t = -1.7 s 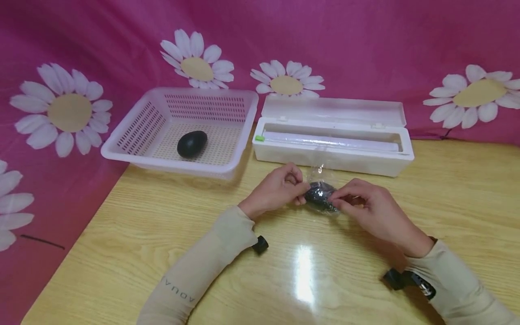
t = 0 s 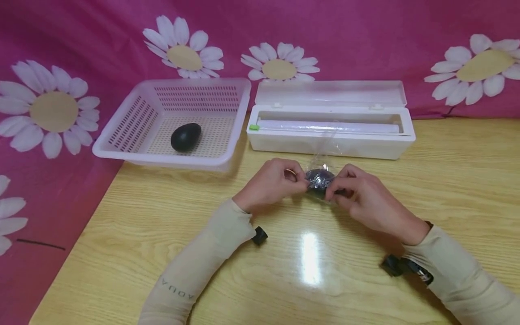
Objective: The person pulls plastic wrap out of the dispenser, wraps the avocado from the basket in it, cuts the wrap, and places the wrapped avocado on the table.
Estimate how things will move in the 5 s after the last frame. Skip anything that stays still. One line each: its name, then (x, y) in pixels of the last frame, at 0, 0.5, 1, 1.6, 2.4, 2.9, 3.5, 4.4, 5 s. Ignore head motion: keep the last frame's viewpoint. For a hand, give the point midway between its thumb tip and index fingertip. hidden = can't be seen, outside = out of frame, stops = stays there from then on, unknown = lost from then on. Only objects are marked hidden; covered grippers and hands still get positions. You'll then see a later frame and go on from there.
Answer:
left hand: (305, 185) (309, 181) (309, 176) (312, 179) (311, 184) (311, 186) (312, 188) (313, 184) (321, 179)
right hand: (330, 198) (332, 193) (329, 190) (328, 191) (336, 147) (317, 149) (325, 151) (336, 180) (336, 198)

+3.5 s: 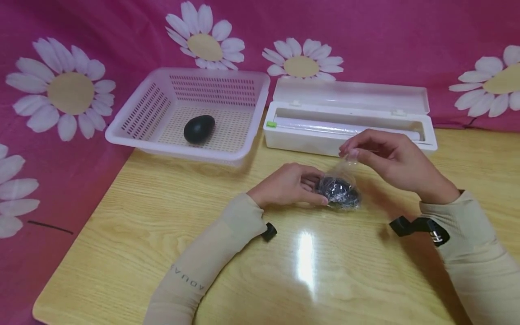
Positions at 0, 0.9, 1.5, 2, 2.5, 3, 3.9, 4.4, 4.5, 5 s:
left hand: (328, 190) (328, 186) (338, 182) (336, 180) (341, 183) (340, 184) (336, 182) (332, 187) (332, 187) (336, 178)
right hand: (347, 154) (355, 184) (354, 203) (346, 204) (354, 189) (348, 194) stops

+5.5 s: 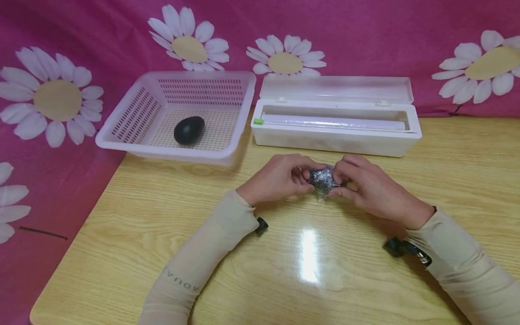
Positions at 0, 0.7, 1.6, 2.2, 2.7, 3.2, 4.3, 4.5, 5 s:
dark avocado in clear plastic wrap: (323, 179) (323, 174) (325, 172) (323, 173) (323, 169) (325, 170) (379, 179) (393, 181) (429, 179)
left hand: (318, 177) (320, 174) (321, 172) (315, 170) (312, 162) (315, 164) (365, 176) (379, 177) (414, 176)
right hand: (333, 189) (332, 181) (335, 179) (336, 177) (339, 173) (341, 171) (396, 179) (409, 181) (443, 179)

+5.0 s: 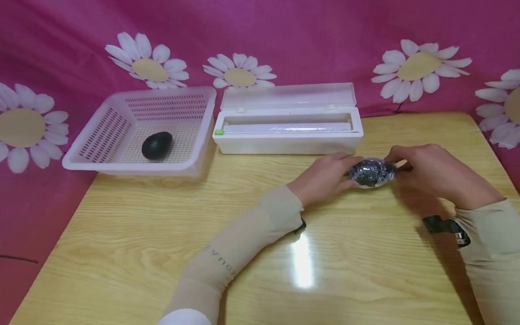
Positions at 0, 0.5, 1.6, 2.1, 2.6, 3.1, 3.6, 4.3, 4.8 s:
dark avocado in clear plastic wrap: (372, 172) (399, 169) (417, 159) (408, 135) stops
left hand: (360, 171) (386, 166) (396, 168) (360, 163) (315, 157) (259, 142) (260, 129) stops
right hand: (386, 171) (413, 170) (444, 166) (424, 165) (407, 163) (354, 150) (318, 133) stops

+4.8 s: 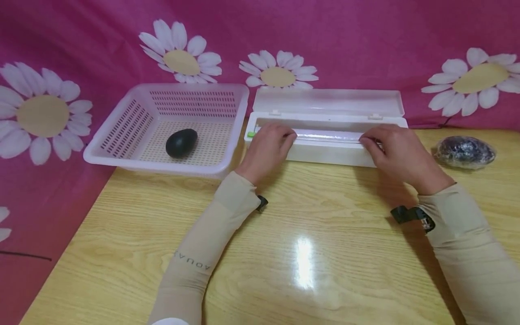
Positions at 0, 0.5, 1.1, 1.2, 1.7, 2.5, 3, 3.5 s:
clear plastic wrap sheet: (328, 137) (328, 135) (330, 133) (330, 132) (332, 129) (339, 126) (344, 126) (352, 126)
left hand: (297, 138) (296, 133) (296, 131) (296, 131) (295, 127) (294, 119) stops
right hand: (360, 142) (363, 137) (367, 133) (368, 133) (373, 129) (387, 118) (398, 113) (418, 110)

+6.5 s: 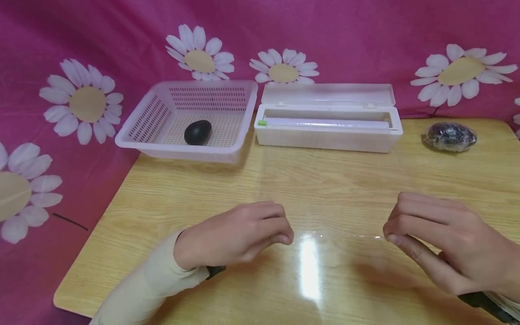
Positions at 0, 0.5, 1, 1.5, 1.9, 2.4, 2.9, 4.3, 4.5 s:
clear plastic wrap sheet: (329, 185) (326, 195) (325, 194) (323, 193) stops
left hand: (290, 237) (288, 248) (289, 251) (287, 253) (286, 258) (281, 263) (278, 260) (285, 242) (285, 239)
right hand: (387, 238) (358, 264) (352, 259) (352, 262) (354, 266) (359, 269) (357, 267) (355, 218) (345, 209)

